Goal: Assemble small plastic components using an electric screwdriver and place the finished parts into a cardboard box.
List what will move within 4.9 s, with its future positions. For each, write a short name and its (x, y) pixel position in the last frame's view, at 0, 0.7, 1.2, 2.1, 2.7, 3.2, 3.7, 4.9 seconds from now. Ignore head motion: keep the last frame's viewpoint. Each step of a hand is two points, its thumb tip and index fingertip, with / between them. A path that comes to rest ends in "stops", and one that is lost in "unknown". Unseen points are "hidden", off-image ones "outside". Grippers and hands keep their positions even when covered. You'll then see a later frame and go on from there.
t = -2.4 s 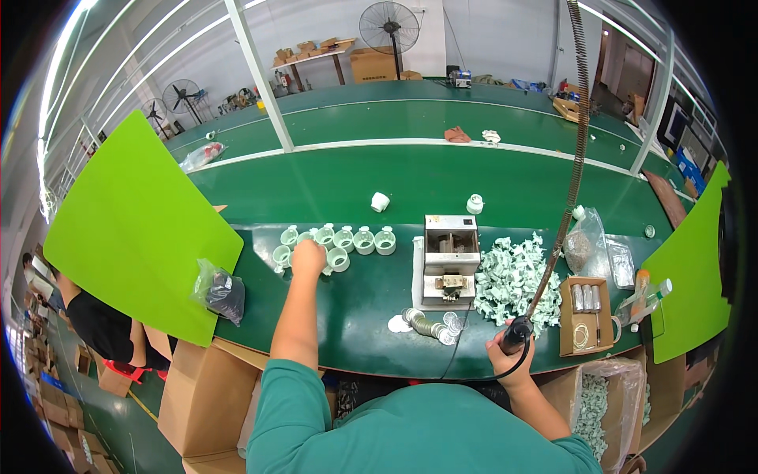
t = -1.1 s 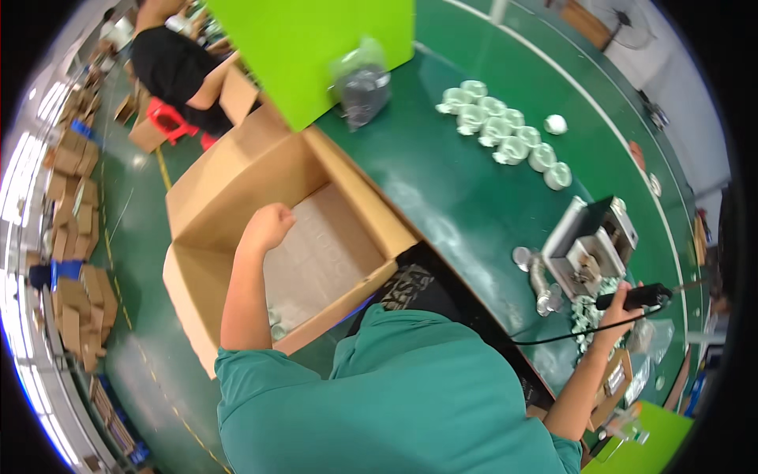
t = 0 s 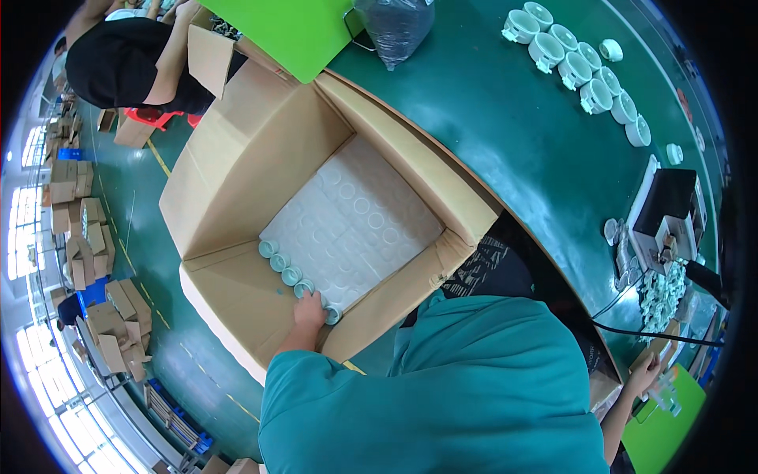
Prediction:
mint green plastic cup: hidden (328, 202) (518, 72) (524, 75) stops
mint green plastic cup: (330, 314) (349, 237) (527, 121) stops
mint green plastic cup: (268, 249) hidden hidden (269, 253) (270, 252) (339, 177) (555, 130) (588, 245)
mint green plastic cup: (291, 276) (291, 276) (291, 276) (291, 276) (290, 273) (351, 218) (547, 176) (581, 272)
left hand: (324, 314)/(317, 298) (333, 238)/(334, 227) (507, 98)/(513, 88) (280, 274)/(276, 257) (282, 265)/(279, 256) (333, 217)/(338, 200) (541, 160)/(544, 150) (568, 258)/(581, 247)
right hand: (652, 353)/(657, 354) (576, 368)/(587, 357) (553, 368)/(563, 358) (563, 365)/(572, 356) (558, 366)/(568, 360) (558, 360)/(566, 352) (553, 361)/(561, 355) (614, 336)/(617, 333)

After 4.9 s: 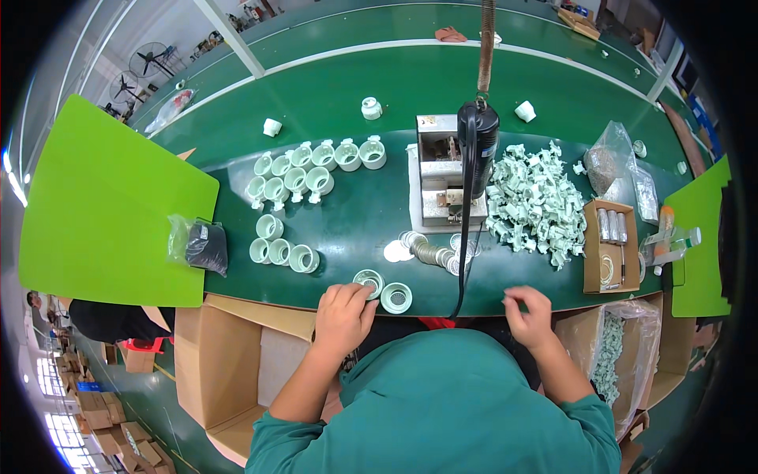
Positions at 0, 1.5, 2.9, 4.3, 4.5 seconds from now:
mint green plastic cup: (368, 283) (373, 279) (404, 291) stops
mint green plastic cup: (397, 297) (402, 290) (431, 307) stops
left hand: (374, 300)/(373, 287) (406, 312)/(393, 297) (430, 323)/(417, 309) stops
right hand: (508, 298)/(507, 294) (516, 268)/(516, 265) (403, 272)/(407, 266) (432, 278)/(438, 276) (433, 283)/(441, 283)

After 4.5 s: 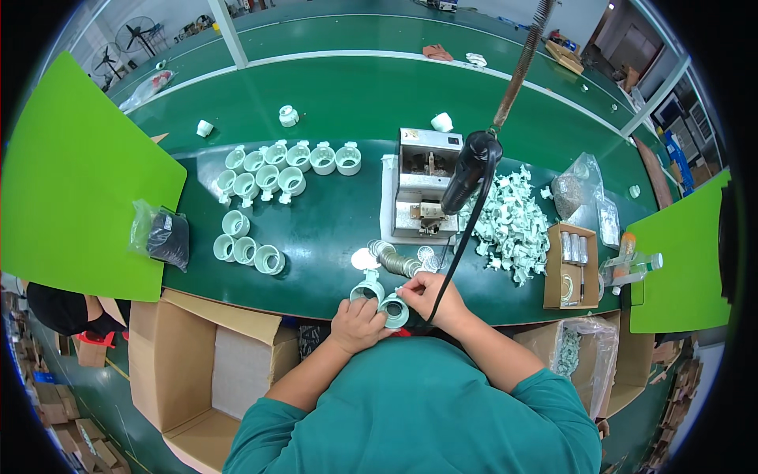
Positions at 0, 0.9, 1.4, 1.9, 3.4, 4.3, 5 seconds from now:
black electric screwdriver: (471, 171) (471, 171) (496, 191) (451, 211) (407, 244) (384, 253) (492, 203)
left hand: (394, 328)/(379, 317) (395, 326)/(378, 319) (398, 321)/(382, 317) (398, 322)/(382, 316) (397, 330)/(382, 320) (402, 326)/(391, 306) (400, 322)/(385, 318)
right hand: (398, 293)/(406, 293) (445, 240)/(457, 225) (451, 187)/(477, 153) (414, 226)/(427, 180) (374, 257)/(386, 207) (355, 275)/(356, 246) (441, 208)/(463, 181)

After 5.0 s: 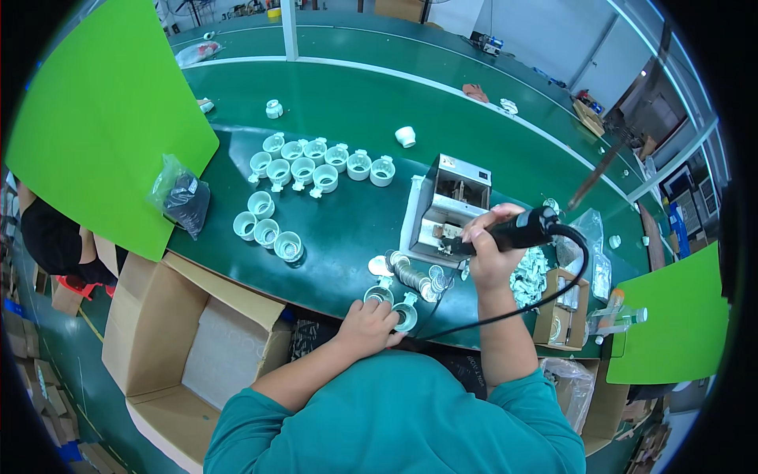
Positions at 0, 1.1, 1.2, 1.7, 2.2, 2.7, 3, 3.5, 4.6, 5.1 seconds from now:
black electric screwdriver: (512, 232) (500, 233) (500, 231) (493, 228) (495, 226) (498, 234) (497, 228) (494, 233) (427, 284) (426, 280)
right hand: (467, 229)/(490, 209) (459, 230)/(481, 211) (461, 230)/(483, 210) (460, 230)/(479, 208) (457, 225)/(479, 200) (460, 232)/(481, 211) (459, 229)/(478, 206) (456, 232)/(474, 207) (391, 293)/(410, 240) (389, 289)/(401, 261)

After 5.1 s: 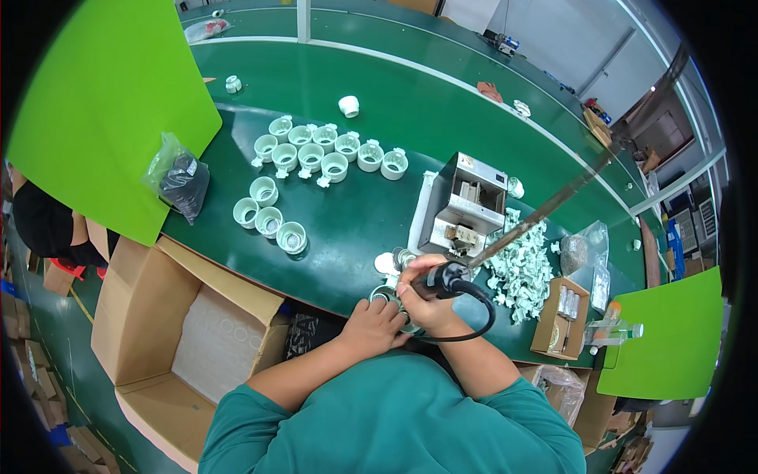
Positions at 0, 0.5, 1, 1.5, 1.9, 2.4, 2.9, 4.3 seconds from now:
black electric screwdriver: (437, 281) (430, 286) (512, 233) (546, 276) (556, 325) (545, 341) (537, 341) (530, 339)
left hand: (406, 333)/(400, 315) (405, 332)/(395, 318) (402, 332)/(393, 321) (408, 326)/(403, 305) (453, 183)/(486, 170) (457, 186)/(500, 184) stops
right hand: (398, 287)/(413, 260) (398, 284)/(415, 262) (477, 229)/(500, 205) (509, 266)/(535, 247) (528, 312)/(555, 300) (521, 330)/(546, 321) (513, 328)/(538, 319) (507, 326)/(530, 317)

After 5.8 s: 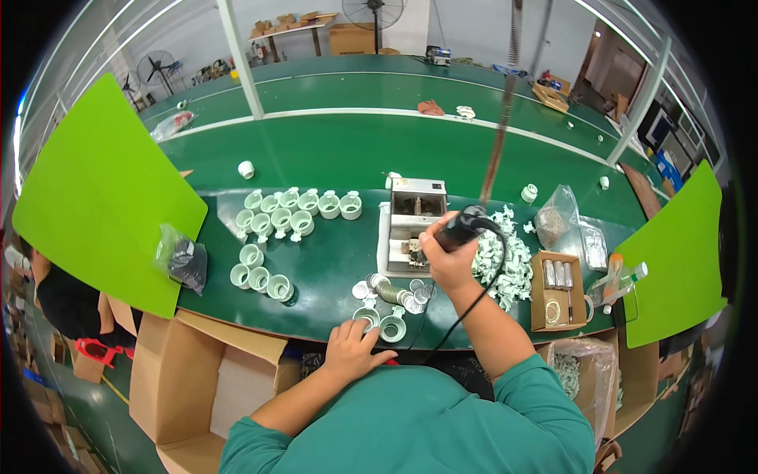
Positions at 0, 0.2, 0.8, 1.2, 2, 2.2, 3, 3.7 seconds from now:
black electric screwdriver: (457, 231) (447, 224) (454, 224) (459, 229) (458, 233) (454, 229) (430, 304) (408, 307)
right hand: (422, 241)/(440, 220) (416, 236)/(429, 219) (417, 235)/(434, 210) (425, 236)/(440, 211) (423, 239)/(440, 218) (421, 239)/(437, 217) (394, 317)/(406, 269) (377, 320)/(380, 294)

